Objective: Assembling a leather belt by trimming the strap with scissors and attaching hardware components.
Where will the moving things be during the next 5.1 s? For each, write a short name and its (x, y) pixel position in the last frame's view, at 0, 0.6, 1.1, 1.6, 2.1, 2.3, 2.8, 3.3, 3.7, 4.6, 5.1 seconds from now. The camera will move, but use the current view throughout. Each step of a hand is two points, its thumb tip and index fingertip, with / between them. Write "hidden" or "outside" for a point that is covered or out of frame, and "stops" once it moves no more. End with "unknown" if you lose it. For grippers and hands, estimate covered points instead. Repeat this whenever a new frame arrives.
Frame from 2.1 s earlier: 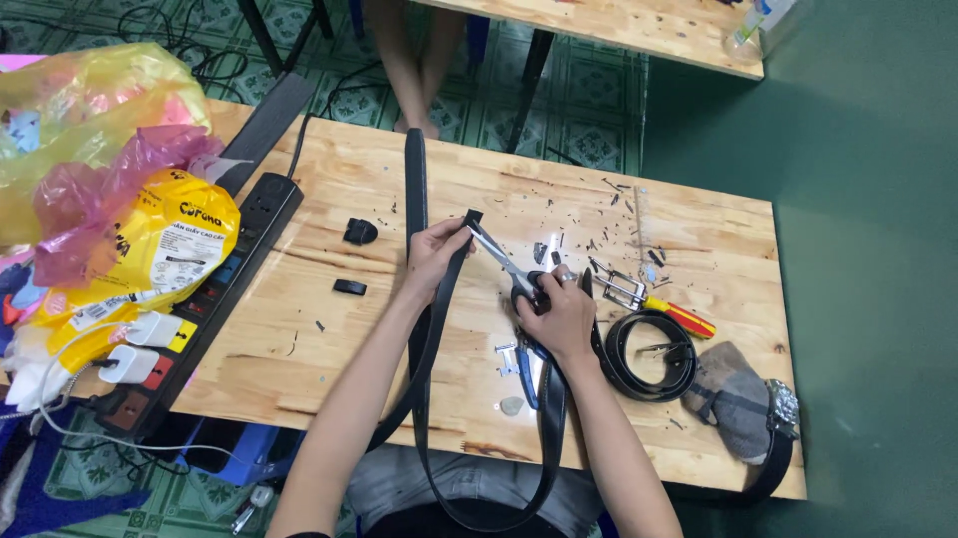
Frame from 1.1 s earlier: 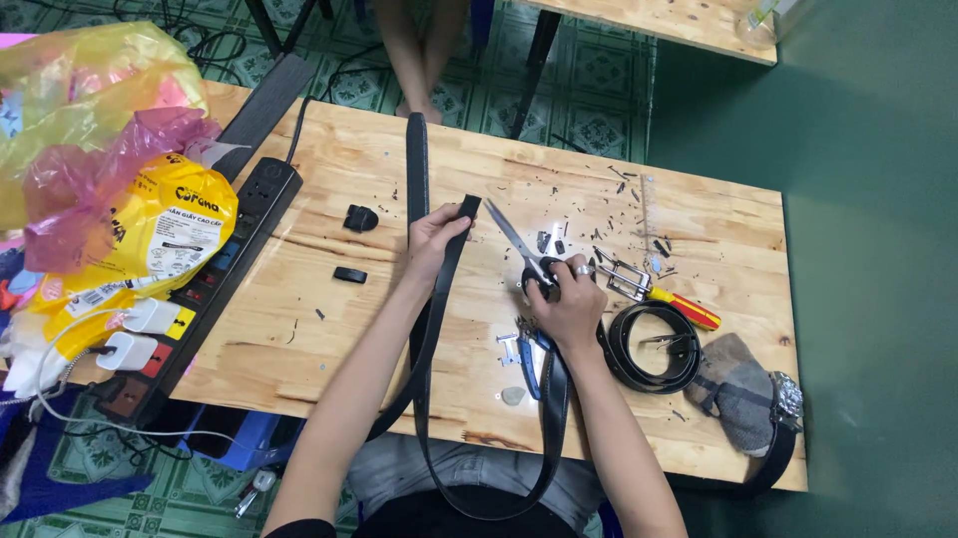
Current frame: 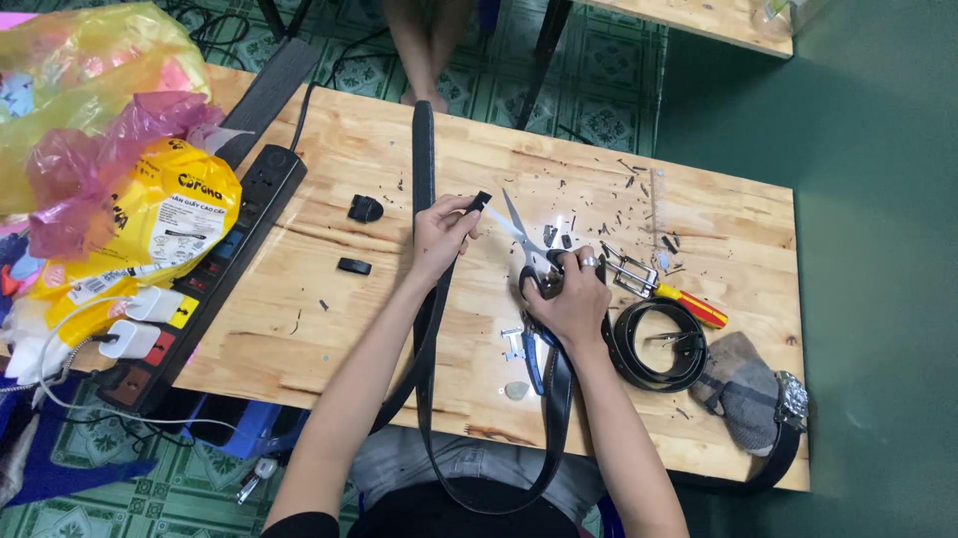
black-handled scissors: (530, 248) (526, 249) (524, 250) (523, 253) (527, 249) (520, 247) (522, 250) (533, 257) (533, 259) (534, 267) (540, 265)
left hand: (479, 215)/(480, 200) (477, 214)/(480, 195) (478, 217)/(485, 201) (483, 219)/(489, 204) (480, 219)/(487, 201) (479, 223)/(482, 200) (483, 232)/(483, 207) (495, 233)/(498, 215) stops
right hand: (528, 281)/(558, 267) (529, 283)/(556, 269) (524, 289)/(552, 274) (526, 289)/(551, 271) (531, 286)/(554, 271) (534, 286)/(548, 268) (520, 288)/(552, 272) (530, 273)/(572, 281) (534, 272)/(572, 288) (533, 276)/(547, 270) (546, 266)/(546, 265)

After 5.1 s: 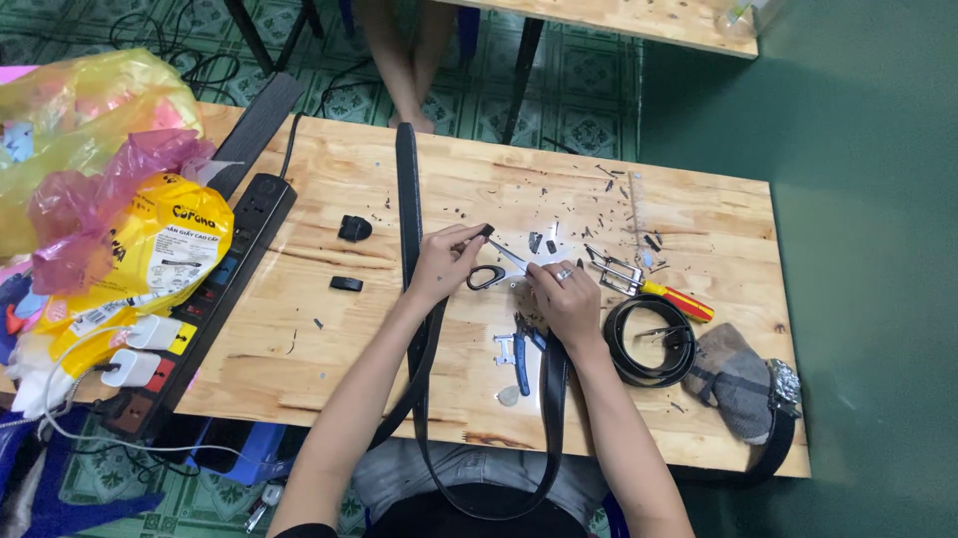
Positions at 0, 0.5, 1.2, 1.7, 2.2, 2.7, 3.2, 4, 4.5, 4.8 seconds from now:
left hand: (479, 238)/(487, 221) (479, 237)/(486, 225) (482, 234)/(484, 219) (481, 234)/(485, 221) (480, 230)/(486, 223) (480, 234)/(473, 209) (481, 236)/(450, 209) (484, 236)/(486, 223) stops

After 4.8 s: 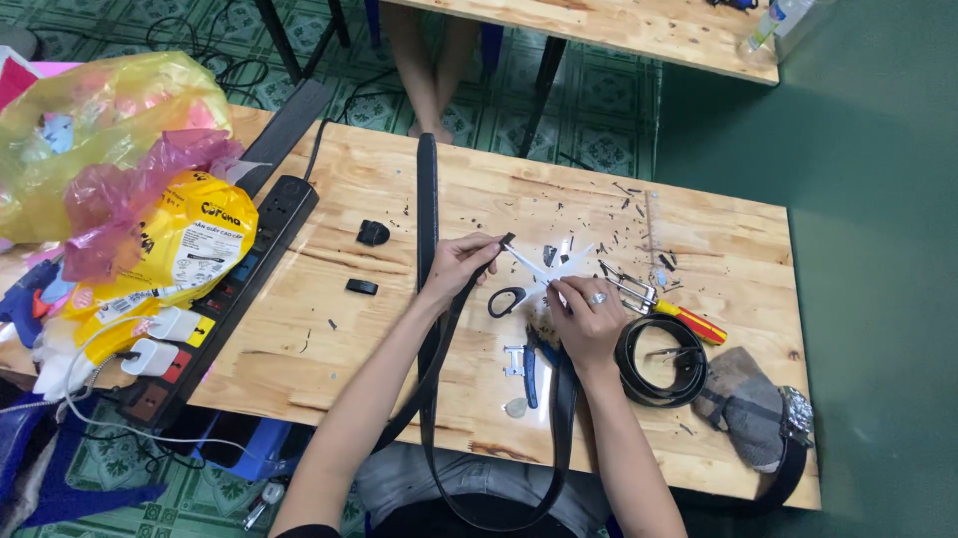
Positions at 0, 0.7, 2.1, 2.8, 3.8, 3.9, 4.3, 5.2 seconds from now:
black-handled scissors: (543, 276) (542, 279) (518, 252) (520, 249) (529, 255) stops
left hand: (500, 246)/(503, 235) (496, 245)/(499, 232) (479, 233)/(485, 228) (476, 231)/(486, 242) (487, 242)/(495, 245) (489, 242)/(497, 247) (488, 241)/(496, 244) (493, 249)/(499, 254)
right hand: (554, 277)/(553, 283) (555, 278)/(550, 286) (532, 258)/(528, 259) (533, 254)/(524, 250) (547, 263)/(535, 260) (539, 263)/(531, 255) (549, 263)/(533, 260) (539, 268)/(535, 255)

